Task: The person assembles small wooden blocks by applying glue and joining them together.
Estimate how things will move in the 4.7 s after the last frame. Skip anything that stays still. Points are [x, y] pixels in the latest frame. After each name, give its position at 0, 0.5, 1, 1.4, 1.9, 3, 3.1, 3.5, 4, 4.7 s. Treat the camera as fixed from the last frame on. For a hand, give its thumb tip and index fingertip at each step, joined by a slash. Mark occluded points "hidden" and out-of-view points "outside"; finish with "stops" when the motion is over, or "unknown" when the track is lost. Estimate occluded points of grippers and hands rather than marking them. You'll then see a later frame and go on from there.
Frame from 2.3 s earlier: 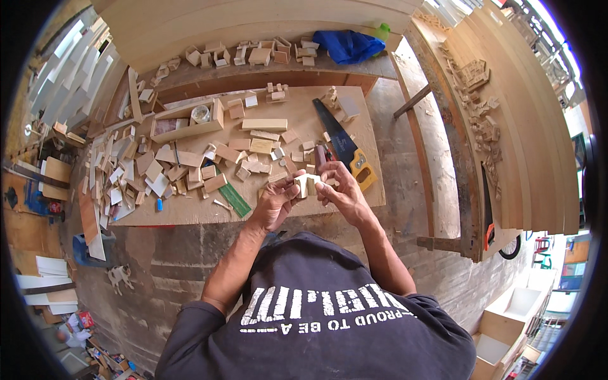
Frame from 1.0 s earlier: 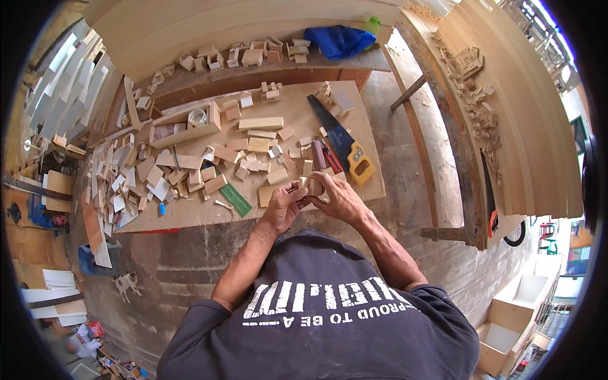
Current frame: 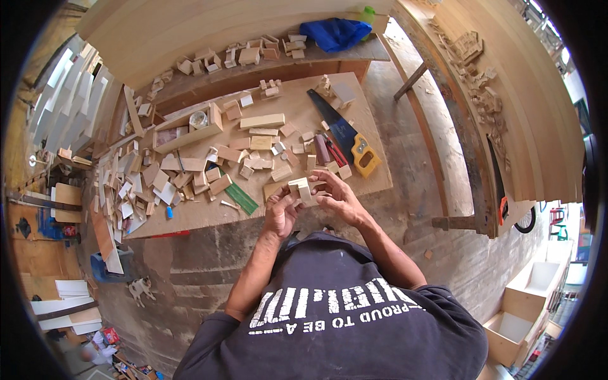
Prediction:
small glued wooden block assembly: [303, 191] [315, 214] [314, 214] [336, 191] [327, 178] [317, 180] [316, 183] [311, 191] [308, 192] [317, 204]
pale rectangular wooden block: [281, 173] [281, 173] [281, 173] [287, 175] [307, 188] [307, 196] [305, 199] [302, 206] [297, 200] [302, 213]
left hand: [294, 195]/[298, 185] [319, 219]/[314, 207] [315, 220]/[314, 214] [288, 180]/[282, 175] [314, 195]/[309, 179] [307, 189]/[307, 179] [307, 192]/[307, 183] [305, 195]/[307, 191] [304, 203]/[301, 190] [318, 220]/[308, 197]
right hand: [318, 203]/[313, 174] [323, 217]/[319, 205] [323, 220]/[322, 212] [341, 191]/[339, 193] [334, 179]/[332, 182] [324, 180]/[325, 182] [323, 182]/[324, 185] [317, 189]/[319, 192] [313, 197]/[312, 194] [324, 206]/[320, 198]

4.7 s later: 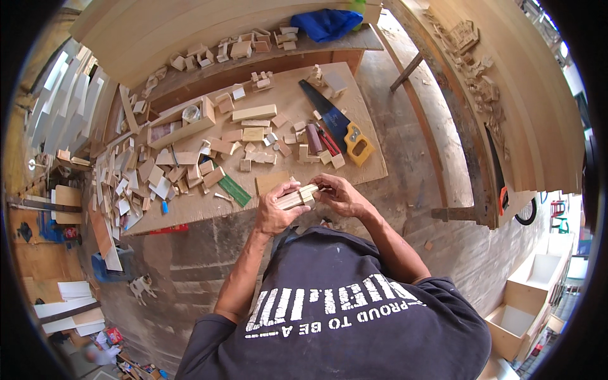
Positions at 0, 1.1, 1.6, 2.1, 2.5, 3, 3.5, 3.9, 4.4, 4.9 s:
small glued wooden block assembly: [308, 193] [309, 194] [310, 198] [316, 196] [315, 196] [317, 189] [312, 183] [310, 180] [316, 175] [308, 170]
pale rectangular wooden block: [290, 200] [293, 201] [295, 205] [297, 198] [294, 196] [294, 190] [295, 188] [293, 186] [283, 168] [274, 166]
left hand: [309, 209]/[298, 185] [304, 194]/[304, 188] [306, 197]/[303, 191] [312, 204]/[303, 192] [306, 205]/[302, 186] [304, 195]/[306, 184] [295, 179]/[304, 178] [293, 176]/[303, 179] [288, 173]/[285, 164] [298, 168]/[306, 163]
right hand: [315, 195]/[311, 187] [310, 212]/[306, 189] [311, 213]/[306, 190] [320, 197]/[315, 195] [318, 197]/[317, 195] [320, 187]/[318, 187] [318, 177]/[317, 181] [315, 175]/[315, 179] [319, 176]/[319, 173] [308, 175]/[310, 164]

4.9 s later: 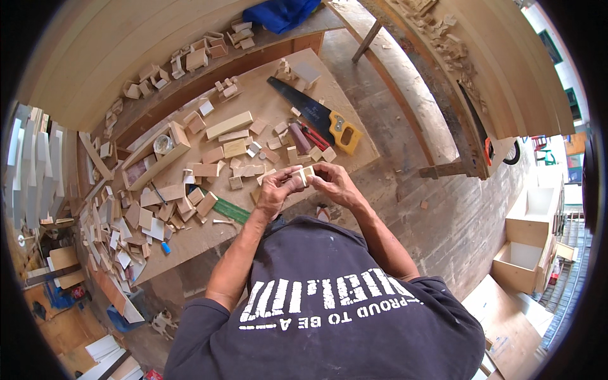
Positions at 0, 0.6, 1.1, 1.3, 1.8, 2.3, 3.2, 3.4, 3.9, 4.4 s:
small glued wooden block assembly: [306, 176] [308, 176] [309, 177] [306, 181] [305, 181] [307, 174] [306, 173] [313, 165] [325, 173] [323, 170]
left hand: [296, 177]/[302, 169] [295, 175]/[304, 170] [309, 188]/[302, 168] [300, 188]/[294, 172] [302, 182]/[302, 174] [304, 179]/[304, 174] [299, 180]/[300, 171] [312, 180]/[302, 163] [326, 186]/[314, 164] [326, 183]/[313, 159]
right hand: [309, 182]/[306, 169] [311, 189]/[305, 166] [316, 181]/[312, 170] [312, 183]/[308, 177] [309, 183]/[304, 172] [312, 183]/[308, 172] [308, 183]/[306, 171] [318, 171]/[309, 165] [336, 167]/[326, 171] [331, 165]/[323, 169]

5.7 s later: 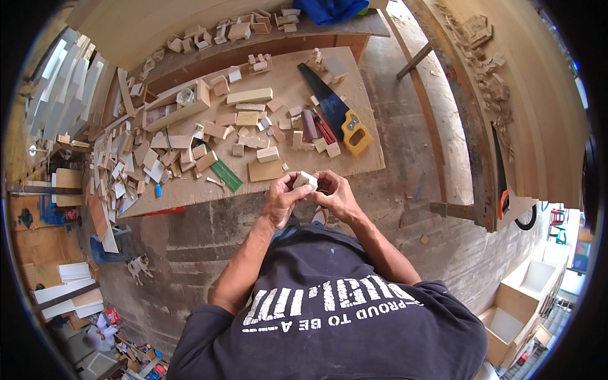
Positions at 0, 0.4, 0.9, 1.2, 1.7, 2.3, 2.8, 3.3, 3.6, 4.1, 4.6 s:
small glued wooden block assembly: [305, 182] [273, 168] [196, 163] [183, 178] [169, 170] [212, 126] [276, 116] [305, 118] [311, 120] [315, 123] [325, 126]
thin black pen: [168, 139] [168, 139] [168, 139] [168, 139] [171, 133] [228, 107] [303, 115] [343, 125] [345, 131] [361, 147] [350, 126]
left hand: [307, 188]/[307, 177] [279, 168]/[275, 161] [197, 161]/[195, 157] [179, 177]/[179, 173] [161, 176]/[166, 167] [210, 128]/[213, 119] [278, 122]/[281, 111] [306, 122]/[313, 112] [311, 125]/[317, 114] [321, 133]/[321, 117] [333, 139]/[322, 117]
right hand: [309, 193]/[311, 180] [321, 150]/[319, 147] [240, 149]/[240, 150] [208, 154]/[205, 152] [181, 140]/[179, 141] [233, 117]/[228, 112] [300, 123]/[294, 111] [337, 130]/[332, 118] [337, 133]/[333, 122] [351, 146]/[344, 135] [342, 133]/[337, 119]

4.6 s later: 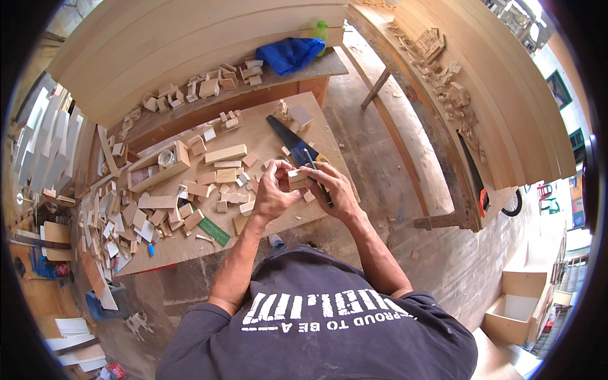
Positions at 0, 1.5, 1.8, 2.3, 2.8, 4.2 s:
small glued wooden block assembly: [297, 179] [294, 185] [296, 184] [292, 179] [284, 178] [302, 205]
thin black pen: [318, 178] [313, 194] [320, 191] [315, 183] [315, 181] [327, 212]
left hand: [306, 189]/[294, 170] [299, 191]/[292, 175] [291, 183]/[292, 176] [284, 176]/[289, 173] [276, 177]/[280, 172] [303, 218]/[292, 204]
right hand: [313, 183]/[306, 170] [298, 203]/[302, 177] [299, 198]/[306, 175] [296, 194]/[303, 170] [295, 193]/[300, 170] [310, 222]/[309, 198]

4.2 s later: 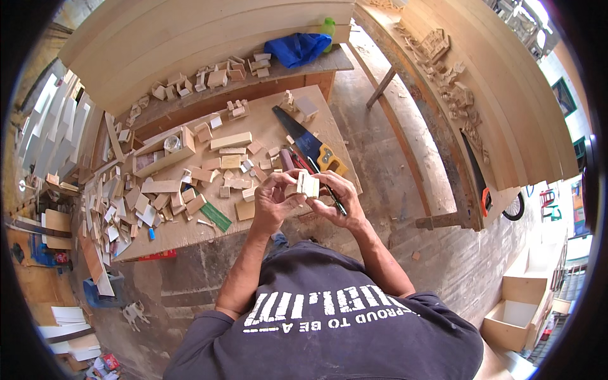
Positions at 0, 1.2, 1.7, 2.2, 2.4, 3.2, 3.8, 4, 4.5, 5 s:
small glued wooden block assembly: [304, 185] [307, 191] [298, 192] [308, 190] [311, 184] [297, 203] [276, 211] [264, 212] [244, 214] [254, 204]
thin black pen: [329, 188] [322, 189] [320, 185] [337, 192] [332, 187] [314, 196] [272, 203] [253, 206] [274, 198] [254, 180]
left hand: [304, 198]/[294, 183] [295, 188]/[297, 183] [290, 194]/[283, 178] [307, 204]/[291, 175] [301, 202]/[294, 176] [294, 211]/[290, 199] [271, 215]/[273, 208] [258, 216]/[261, 209] [239, 218]/[242, 214] [249, 207]/[250, 202]
right hand: [311, 202]/[311, 178] [314, 208]/[304, 179] [311, 209]/[305, 171] [324, 186]/[311, 175] [312, 199]/[316, 169] [305, 219]/[301, 192] [279, 224]/[276, 201] [266, 226]/[264, 203] [291, 212]/[285, 198] [261, 209]/[261, 198]

